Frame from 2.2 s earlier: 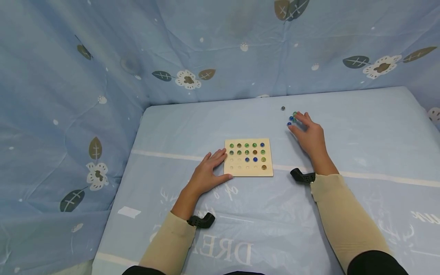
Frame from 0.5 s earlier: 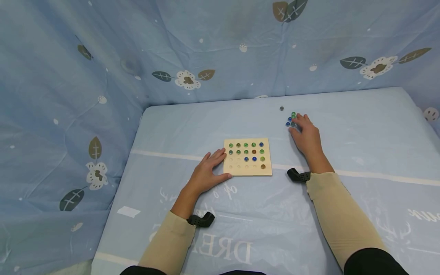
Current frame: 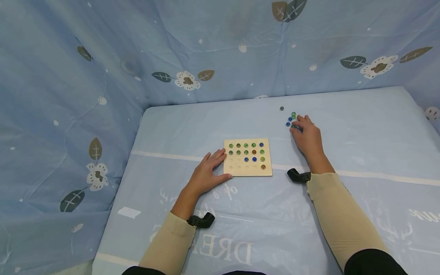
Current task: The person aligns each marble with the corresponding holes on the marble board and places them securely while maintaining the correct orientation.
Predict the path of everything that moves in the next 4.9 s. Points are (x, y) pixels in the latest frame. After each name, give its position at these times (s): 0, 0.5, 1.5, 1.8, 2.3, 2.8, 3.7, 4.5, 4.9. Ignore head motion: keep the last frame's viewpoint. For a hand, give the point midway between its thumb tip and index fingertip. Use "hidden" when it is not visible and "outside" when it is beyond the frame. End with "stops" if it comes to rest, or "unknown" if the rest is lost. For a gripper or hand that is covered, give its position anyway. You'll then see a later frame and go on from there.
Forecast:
green glass marble: (292, 125) (292, 126) (268, 128) (248, 141) (238, 154) (238, 159) hidden (238, 159) (238, 160)
right hand: (291, 125) (291, 126) (266, 128) (246, 142) (235, 155) (234, 160) unknown

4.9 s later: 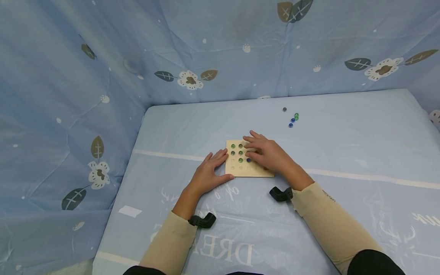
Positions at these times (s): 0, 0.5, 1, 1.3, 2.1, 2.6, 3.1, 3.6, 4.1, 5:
blue glass marble: (291, 125) (291, 125) (291, 125) (291, 125) (291, 125) (290, 128) (290, 128) (290, 128) (282, 127) (242, 146)
right hand: (243, 151) (272, 129) (289, 123) (290, 124) (288, 126) (288, 128) (288, 128) (287, 127) (280, 127) (239, 147)

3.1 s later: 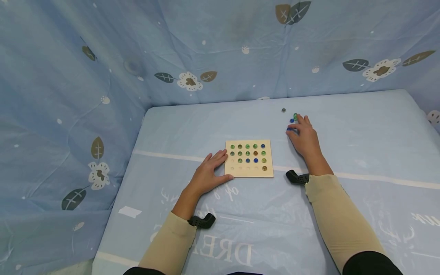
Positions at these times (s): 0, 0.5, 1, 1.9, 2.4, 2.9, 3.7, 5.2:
blue glass marble: (289, 128) (288, 128) (281, 127) (241, 146) (234, 158) (232, 160) stops
right hand: (287, 129) (286, 128) (279, 127) (239, 148) (231, 159) (229, 161) (229, 161) (262, 121)

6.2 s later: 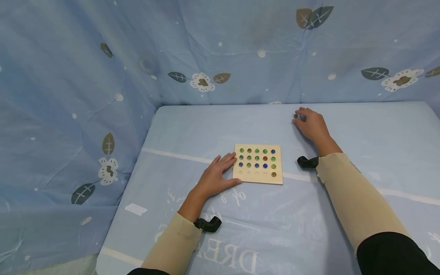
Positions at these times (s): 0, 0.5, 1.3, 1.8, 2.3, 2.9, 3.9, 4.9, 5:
brown glass marble: (296, 116) (295, 116) (294, 118) (284, 126) (273, 154) (266, 169) stops
right hand: (293, 116) (293, 118) (293, 116) (281, 125) (269, 155) (262, 173) (261, 173) (293, 131) (297, 127)

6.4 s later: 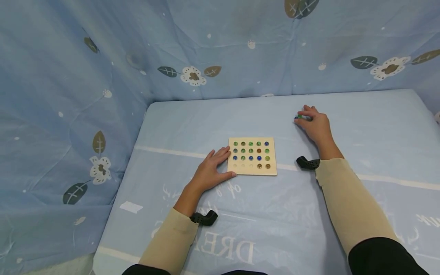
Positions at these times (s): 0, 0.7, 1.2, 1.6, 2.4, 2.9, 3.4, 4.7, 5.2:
blue glass marble: (296, 118) (295, 119) (295, 119) (294, 119) (296, 116) (291, 117) (267, 140) (251, 164) (251, 164)
right hand: (296, 115) (294, 118) (293, 119) (293, 119) (295, 116) (289, 117) (264, 142) (248, 165) (248, 166)

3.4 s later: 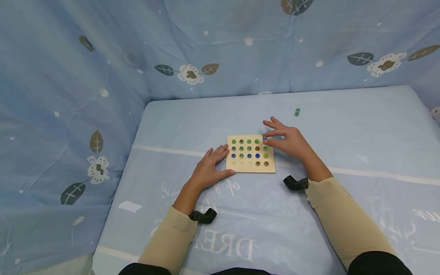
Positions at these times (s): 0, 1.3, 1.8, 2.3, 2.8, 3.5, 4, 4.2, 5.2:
blue glass marble: (265, 137) (249, 161) stops
right hand: (261, 139) (246, 163) (246, 163) (246, 164) (252, 152) (275, 123) (294, 110) stops

